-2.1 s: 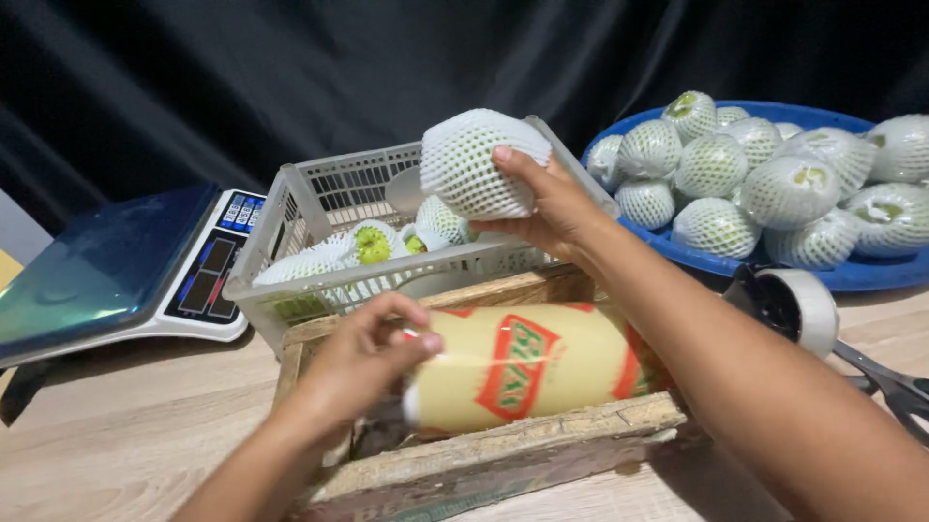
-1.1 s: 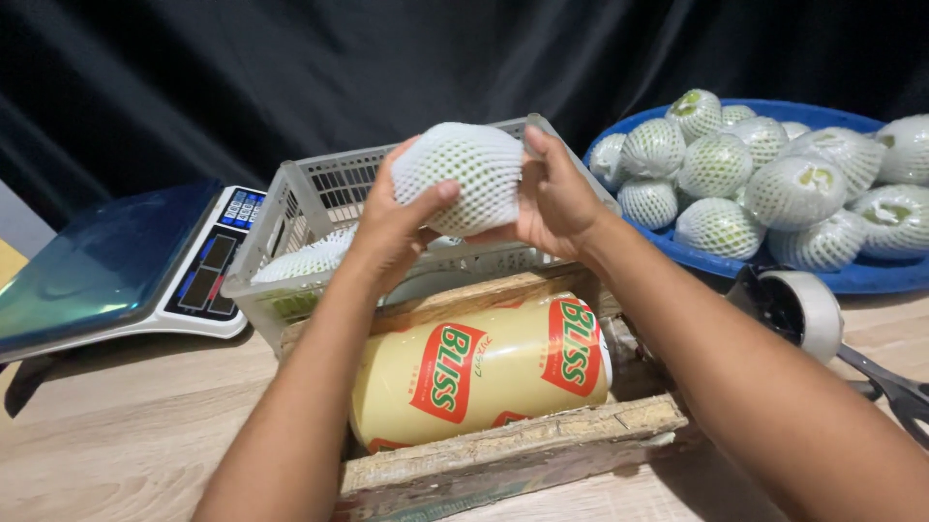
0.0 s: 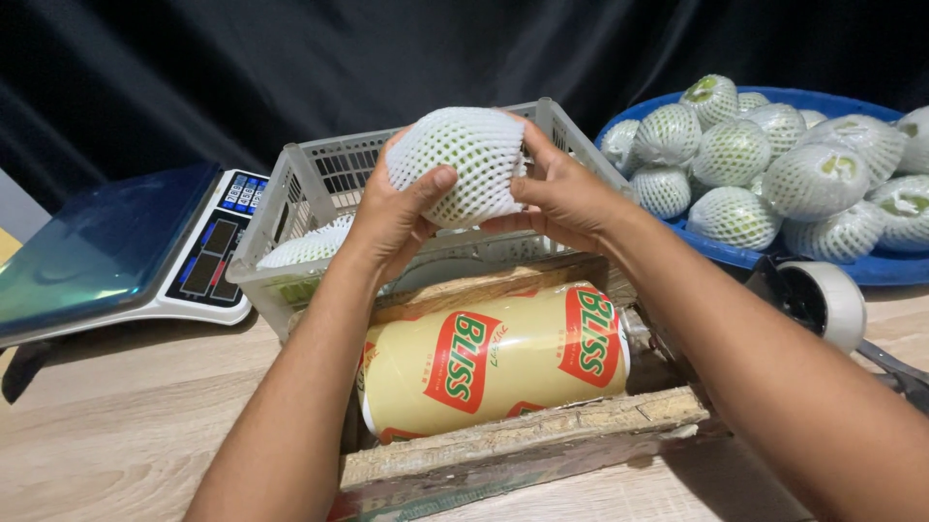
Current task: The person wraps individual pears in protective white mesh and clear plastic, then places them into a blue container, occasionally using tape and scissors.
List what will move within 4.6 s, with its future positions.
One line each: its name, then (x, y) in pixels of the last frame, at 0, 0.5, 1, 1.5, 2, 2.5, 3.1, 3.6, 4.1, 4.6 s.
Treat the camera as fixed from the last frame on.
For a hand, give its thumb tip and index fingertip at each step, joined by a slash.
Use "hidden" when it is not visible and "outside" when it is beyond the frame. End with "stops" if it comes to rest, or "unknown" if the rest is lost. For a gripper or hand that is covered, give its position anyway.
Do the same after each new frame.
green pear in white foam mesh: (457, 165) (452, 164) (457, 173) (465, 167) (467, 169) (468, 170) (468, 171) (522, 121) (639, 145) (657, 280)
yellow Bliss cling film roll: (493, 358) (493, 358) (493, 358) (493, 358) (493, 358) (493, 358) (493, 358) (493, 358) (513, 369) (509, 379)
left hand: (460, 169)/(425, 122) (434, 156)/(420, 132) (455, 163)/(432, 138) (465, 191)/(433, 133) (468, 185)/(438, 140) (461, 179)/(443, 145) (462, 179)/(446, 151) (492, 167)/(486, 189) (569, 287)/(587, 299) (567, 254)/(558, 253)
right hand: (495, 193)/(490, 116) (491, 182)/(501, 92) (460, 229)/(470, 106) (474, 208)/(479, 109) (477, 235)/(485, 110) (475, 228)/(489, 119) (478, 221)/(485, 120) (532, 129)/(532, 86) (705, 149)/(629, 100) (739, 235)/(624, 224)

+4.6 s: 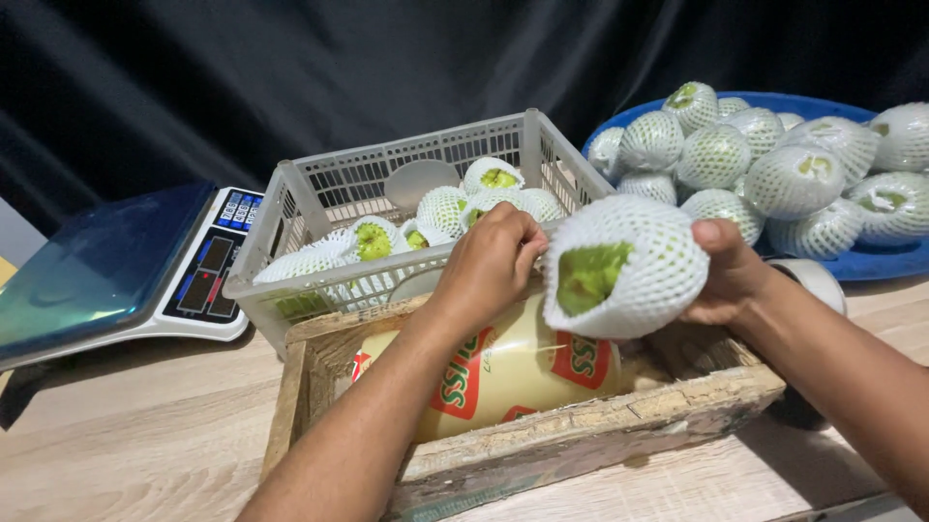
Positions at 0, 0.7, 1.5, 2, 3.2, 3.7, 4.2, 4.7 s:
green pear in white foam mesh: (624, 267) (624, 281) (634, 265) (637, 250) (692, 175) (675, 315) (511, 356) (528, 372)
yellow Bliss cling film roll: (491, 370) (495, 381) (517, 372) (516, 371) (490, 387) (491, 389) (436, 401) (475, 402)
left hand: (543, 248)/(536, 248) (548, 233)/(562, 230) (441, 338)/(441, 353) (431, 357)/(426, 366) (585, 240)/(569, 194) (547, 166)/(546, 188) (544, 138)/(524, 176) (617, 334)/(604, 351)
right hand: (695, 220)/(591, 216) (711, 242)/(613, 219) (730, 236)/(618, 200) (737, 223)/(626, 186) (888, 133)/(673, 89) (814, 298)/(638, 234) (545, 326)/(510, 319) (624, 294)/(545, 340)

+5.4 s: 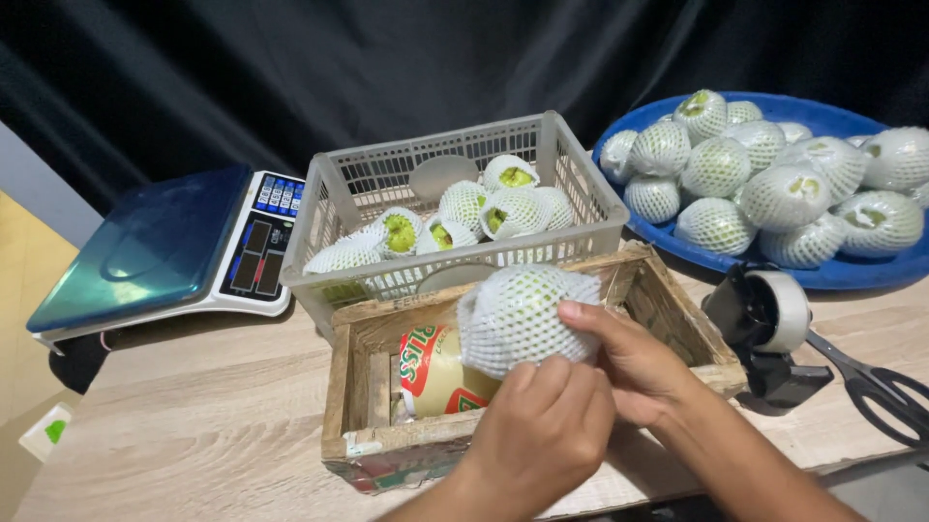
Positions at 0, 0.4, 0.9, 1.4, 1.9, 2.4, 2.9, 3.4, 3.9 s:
green pear in white foam mesh: (530, 319) (546, 278) (541, 282) (544, 284) (553, 292) (530, 208) (517, 200) (511, 200) (502, 200)
black-handled scissors: (862, 380) (862, 380) (862, 380) (862, 380) (862, 380) (862, 380) (862, 380) (862, 380) (882, 346)
left hand: (599, 385)/(587, 418) (527, 405)/(473, 345) (545, 282)/(516, 266) (554, 335)/(500, 256) (564, 363)/(520, 247) (515, 270)/(464, 263) (504, 168)/(501, 219) (502, 186)/(495, 193) (492, 187)/(473, 196)
right hand: (561, 312)/(549, 311) (577, 294)/(559, 246) (543, 334)/(552, 255) (620, 385)/(583, 368) (603, 279)/(548, 267) (559, 199)/(526, 203) (528, 221)/(529, 199) (843, 276)/(823, 280) (829, 373)/(850, 369)

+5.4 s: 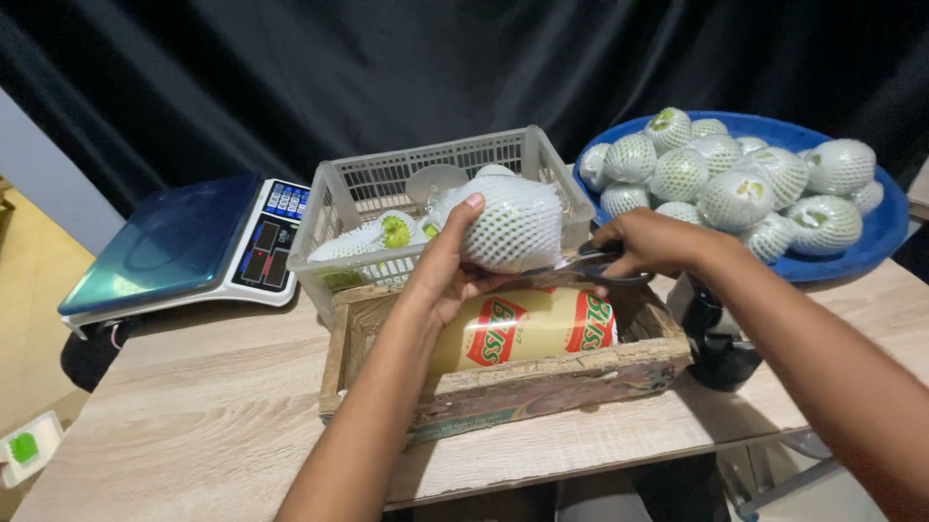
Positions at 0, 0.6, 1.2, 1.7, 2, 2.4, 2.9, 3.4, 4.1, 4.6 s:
green pear in white foam mesh: (505, 223) (461, 183) (446, 185) (460, 182) (478, 181) (483, 182) (523, 178) (536, 167) (525, 181) (523, 183)
black-handled scissors: (581, 265) (577, 241) (901, 432) (878, 433) (894, 352) stops
left hand: (481, 189)/(489, 222) (420, 148)/(439, 179) (438, 192)/(424, 189) (460, 191)/(442, 179) (484, 202)/(449, 176) (515, 225)/(439, 158) (474, 166)/(479, 182) (448, 136)/(454, 168) (478, 163)/(478, 188) (479, 179)/(479, 195)
right hand: (597, 299)/(595, 267) (580, 273)/(585, 245) (900, 455)/outside (876, 417)/(910, 412) (687, 234)/(673, 235) (508, 126)/(469, 174) (517, 180)/(533, 144) (517, 211)/(555, 128) (512, 228)/(538, 126) (512, 231)/(535, 132)

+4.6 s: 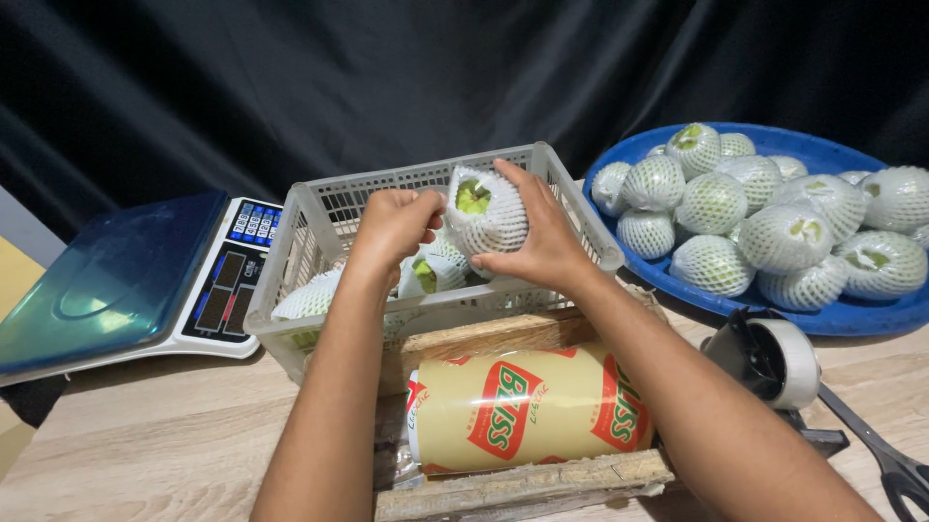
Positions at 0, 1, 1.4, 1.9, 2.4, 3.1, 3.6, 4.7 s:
left hand: (441, 206)/(441, 222) (442, 186)/(437, 199) (439, 207)/(440, 218) (438, 174)/(432, 187) (461, 203)/(458, 182) (442, 178)/(430, 165) (432, 207)/(439, 208) (448, 157)/(451, 153)
right hand: (476, 261)/(498, 158) (477, 261)/(496, 167) (478, 262)/(492, 171) (478, 259)/(492, 171) (477, 270)/(482, 178) (483, 258)/(497, 167) stops

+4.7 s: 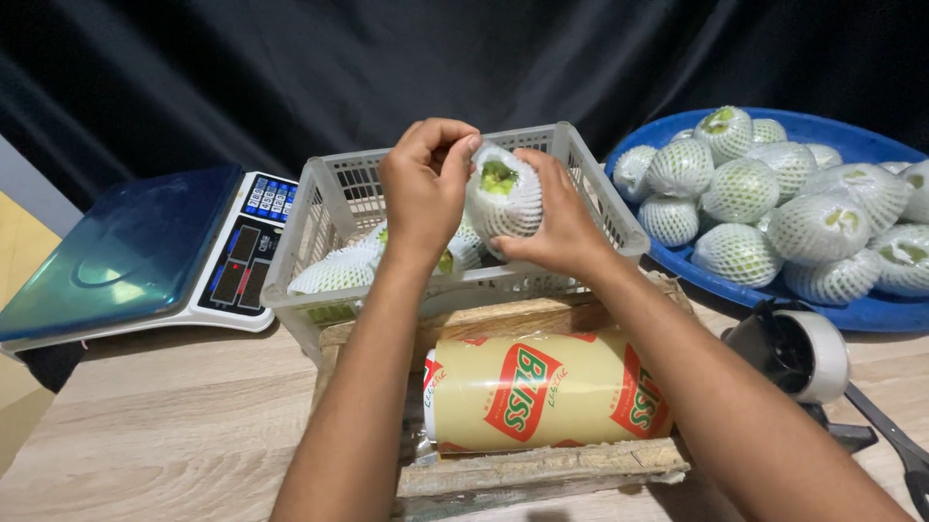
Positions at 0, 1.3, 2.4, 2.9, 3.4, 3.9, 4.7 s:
green pear in white foam mesh: (502, 196) (505, 203) (499, 201) (501, 210) (498, 211) (497, 209) (503, 217)
left hand: (469, 135)/(473, 131) (478, 156)/(480, 152) (461, 148)/(466, 132) (461, 170)/(477, 150) (469, 169)/(471, 167) (459, 138)/(463, 134) (449, 163)/(469, 142)
right hand: (498, 243)/(517, 153) (495, 241)/(510, 152) (492, 244)/(504, 154) (493, 249)/(501, 159) (491, 252)/(496, 161) (553, 168)/(539, 127) (509, 236)/(497, 172)

